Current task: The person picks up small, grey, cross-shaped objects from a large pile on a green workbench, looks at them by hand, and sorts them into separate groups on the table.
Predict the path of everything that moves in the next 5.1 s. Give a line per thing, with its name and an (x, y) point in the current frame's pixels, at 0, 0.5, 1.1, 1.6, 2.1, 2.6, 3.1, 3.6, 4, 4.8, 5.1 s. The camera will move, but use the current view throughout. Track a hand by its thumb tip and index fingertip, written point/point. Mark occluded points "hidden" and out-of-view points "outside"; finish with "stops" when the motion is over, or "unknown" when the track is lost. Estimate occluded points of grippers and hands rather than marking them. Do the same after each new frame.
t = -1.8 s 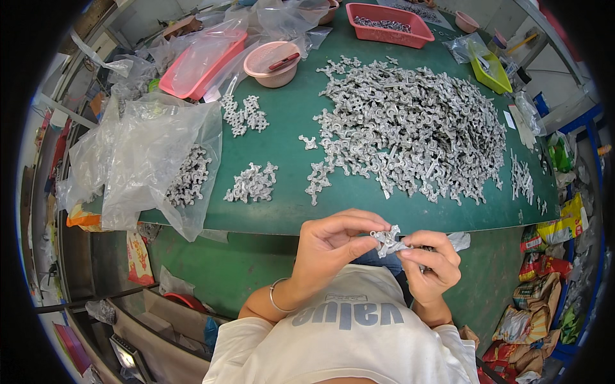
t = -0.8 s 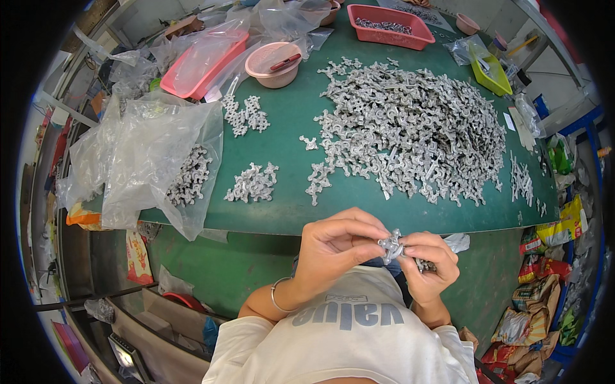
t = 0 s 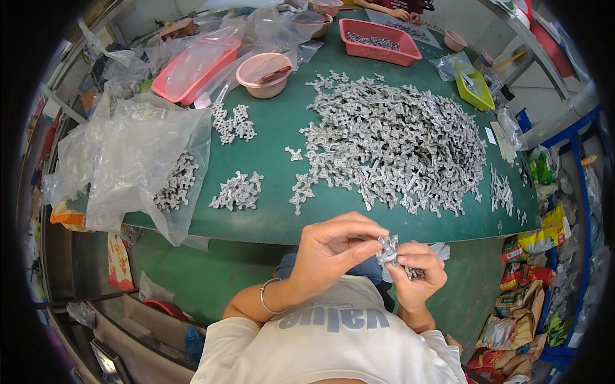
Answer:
small bunch of grey pieces: (414, 273) (404, 273) (404, 274) (402, 275) (420, 275) (417, 276) (418, 272) (404, 269) (402, 271) hidden hidden
left hand: (375, 246)/(385, 234) (368, 234)/(377, 239) (369, 233)/(378, 242) (369, 235)/(378, 241) (369, 244)/(379, 233) (370, 259)/(382, 238) (373, 260)/(384, 242) (372, 244)/(374, 255) (370, 242)/(374, 252) (370, 248)/(382, 234) (380, 251)/(392, 236)
right hand: (383, 263)/(401, 258) (408, 254)/(403, 250) (413, 258)/(405, 253) (412, 262)/(407, 256) (392, 263)/(403, 258) (389, 265)/(400, 260) (393, 264)/(401, 258) (411, 255)/(401, 253) (413, 256)/(400, 254) (387, 264)/(401, 259) (390, 263)/(404, 260)

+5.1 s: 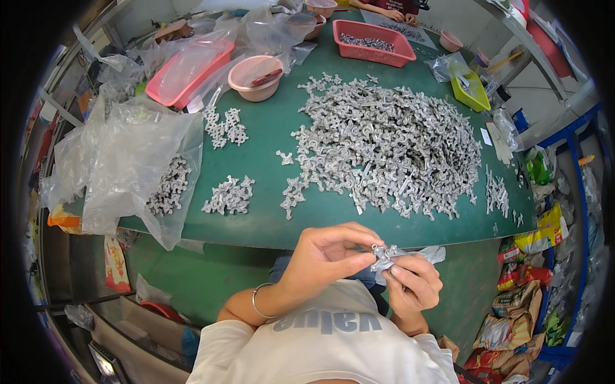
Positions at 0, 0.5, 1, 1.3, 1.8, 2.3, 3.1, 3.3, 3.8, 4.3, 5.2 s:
grey cross-shaped piece: (384, 256) (422, 255) (456, 259) (457, 257) (457, 255) (455, 255) (450, 250) (444, 231) (433, 239) stops
small bunch of grey pieces: hidden (432, 280) (464, 265) (467, 263) (465, 262) (463, 262) (460, 259) (455, 255) (456, 256) (455, 255) (446, 259)
left hand: (367, 259)/(379, 243) (407, 259)/(424, 242) (444, 261)/(460, 247) (444, 261)/(460, 247) (450, 255)/(463, 243) (449, 254)/(459, 243) (444, 253)/(455, 238) (438, 233)/(443, 221) (435, 224)/(427, 225) (431, 219)/(424, 228) unknown
right hand: (379, 270)/(392, 267) (403, 268)/(425, 265) (453, 263)/(454, 246) (456, 261)/(456, 246) (455, 262)/(453, 249) (450, 261)/(451, 248) (451, 253)/(447, 236) (448, 250)/(447, 229) (443, 245)/(437, 241) (447, 247)/(438, 247) (457, 253)/(443, 253)

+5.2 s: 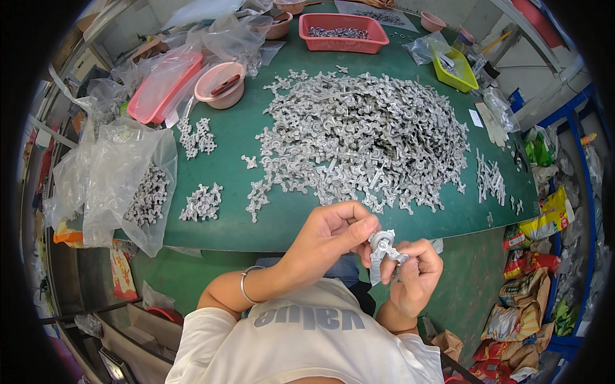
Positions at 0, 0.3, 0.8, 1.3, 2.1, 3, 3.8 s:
grey cross-shaped piece: (383, 244) (384, 246) (384, 248) (384, 245) (373, 235) (317, 216) hidden
small bunch of grey pieces: (399, 267) (400, 269) (412, 271) (413, 269) (403, 256) (351, 235) (336, 238)
right hand: (410, 260)/(397, 258) (410, 261)/(397, 259) (405, 268)/(395, 260) (405, 264)/(396, 258) (391, 246)/(385, 247) (336, 224)/(331, 220) (319, 231)/(313, 232)

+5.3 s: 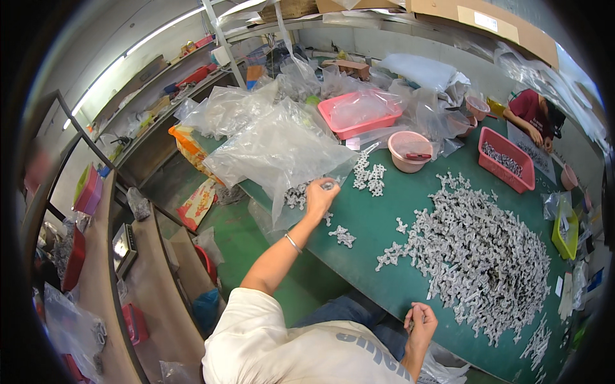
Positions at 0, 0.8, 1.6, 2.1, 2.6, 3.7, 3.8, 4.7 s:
small bunch of grey pieces: hidden hidden hidden (420, 320) (419, 317) (438, 323) (438, 323) (415, 306)
grey cross-shaped piece: hidden hidden hidden hidden (400, 252) (421, 309) (421, 309) hidden
grey cross-shaped piece: hidden hidden hidden hidden hidden (409, 247) (409, 247) (397, 248)
left hand: (337, 188)/(332, 183) (360, 249)/(352, 223) (333, 199)/(333, 195) (386, 260)/(385, 240) (402, 258)/(404, 248) (407, 320)/(421, 296) (407, 319)/(419, 298) (390, 257)/(391, 248)

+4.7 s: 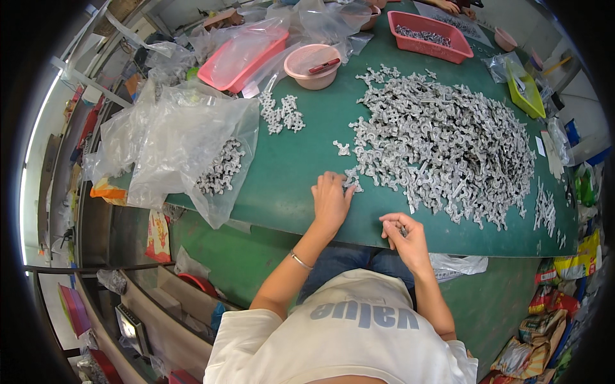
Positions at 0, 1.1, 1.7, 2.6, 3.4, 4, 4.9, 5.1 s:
small bunch of grey pieces: (403, 230) (439, 251) (442, 260) (443, 263) (427, 269) (425, 257) (422, 242) (426, 249)
grey cross-shaped piece: (350, 177) (414, 242) (415, 249) (416, 255) (415, 253) hidden hidden hidden
grey cross-shaped piece: (358, 191) (358, 191) (358, 191) (358, 191) (358, 191) (358, 191) (389, 234) (394, 242)
left hand: (349, 188)/(343, 178) (388, 247)/(394, 232) (388, 256)/(395, 242) (385, 253)/(392, 256) (385, 252)/(392, 259) (261, 167)/(250, 161) (372, 240)/(376, 223) (374, 248)/(379, 231)
right hand: (387, 224)/(381, 222) (423, 243)/(421, 235) (422, 252)/(422, 243) (425, 253)/(423, 253) (432, 241)/(421, 250) (375, 212)/(378, 201) (404, 230)/(398, 234) (408, 239)/(402, 239)

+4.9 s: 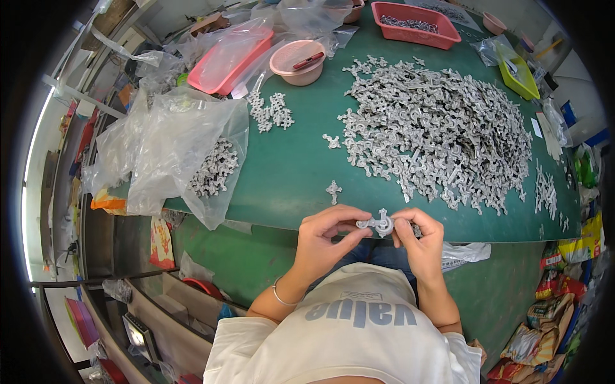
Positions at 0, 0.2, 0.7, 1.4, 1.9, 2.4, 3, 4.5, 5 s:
small bunch of grey pieces: (416, 230) (420, 237) (424, 244) (427, 248) (417, 250) (408, 252) (409, 233) (408, 242) (418, 236)
grey cross-shaped piece: (379, 224) (383, 231) (390, 243) (396, 248) (395, 247) (395, 239) (409, 225) hidden hidden
grey cross-shaped piece: (333, 191) (333, 191) (333, 191) (333, 191) (333, 191) (333, 191) (336, 194) (384, 224) hidden
left hand: (363, 231)/(366, 213) (365, 239)/(368, 221) (375, 256)/(373, 242) (377, 264)/(377, 252) (369, 251)/(371, 249) (372, 243)/(377, 241) (339, 200)/(333, 184) (360, 226)/(369, 221) (295, 166)/(280, 151)
right hand: (397, 219)/(390, 223) (400, 228)/(395, 228) (407, 231)/(398, 235) (412, 235)/(403, 241) (409, 237)/(404, 249) (407, 228)/(401, 238) (417, 202)/(407, 206) (408, 218)/(398, 226) (431, 205)/(415, 216)

